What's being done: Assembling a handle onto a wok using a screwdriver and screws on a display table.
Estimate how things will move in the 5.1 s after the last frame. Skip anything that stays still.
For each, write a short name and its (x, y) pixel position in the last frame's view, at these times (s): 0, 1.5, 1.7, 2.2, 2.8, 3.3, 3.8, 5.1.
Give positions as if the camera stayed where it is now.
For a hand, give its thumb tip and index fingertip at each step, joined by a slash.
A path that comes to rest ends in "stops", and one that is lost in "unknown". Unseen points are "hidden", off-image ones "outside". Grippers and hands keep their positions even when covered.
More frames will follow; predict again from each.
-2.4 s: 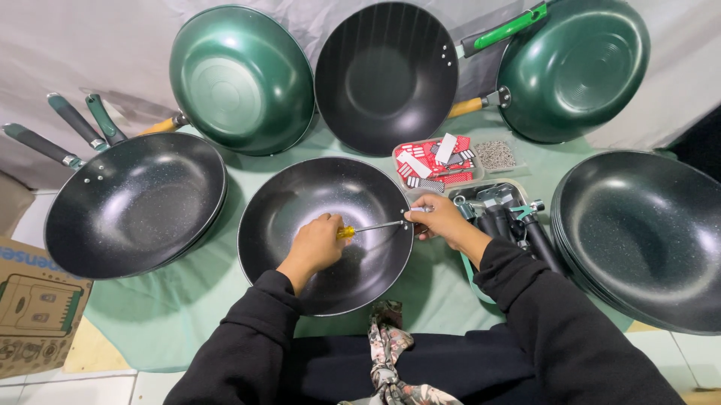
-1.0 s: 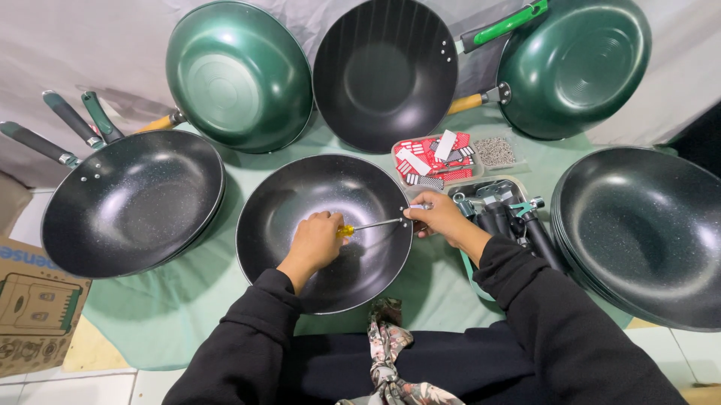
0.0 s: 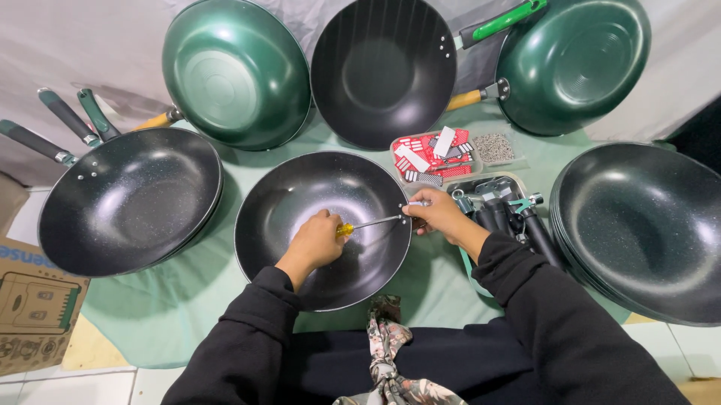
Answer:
right hand: (405, 211)/(409, 204) (406, 211)/(410, 205) (407, 210)/(410, 205) (406, 209)/(410, 205) (407, 209)/(410, 205) (405, 210)/(410, 200) (405, 209)/(410, 201) (412, 208)/(435, 191)

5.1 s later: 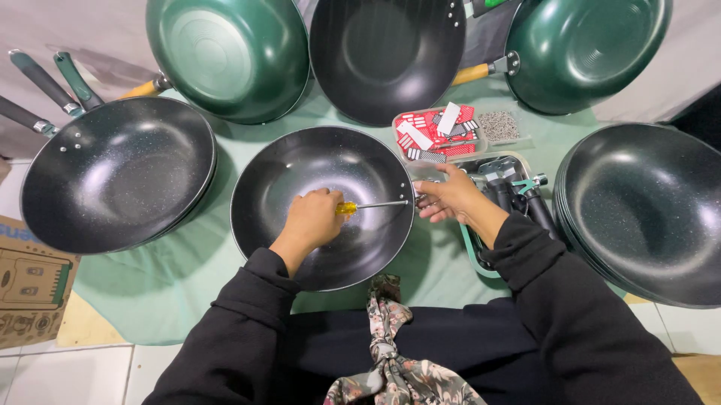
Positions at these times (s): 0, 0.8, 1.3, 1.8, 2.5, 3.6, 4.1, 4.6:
right hand: (414, 186)/(438, 168) (411, 198)/(414, 173) (408, 202)/(410, 175) (409, 200)/(410, 179) (407, 196)/(410, 176) stops

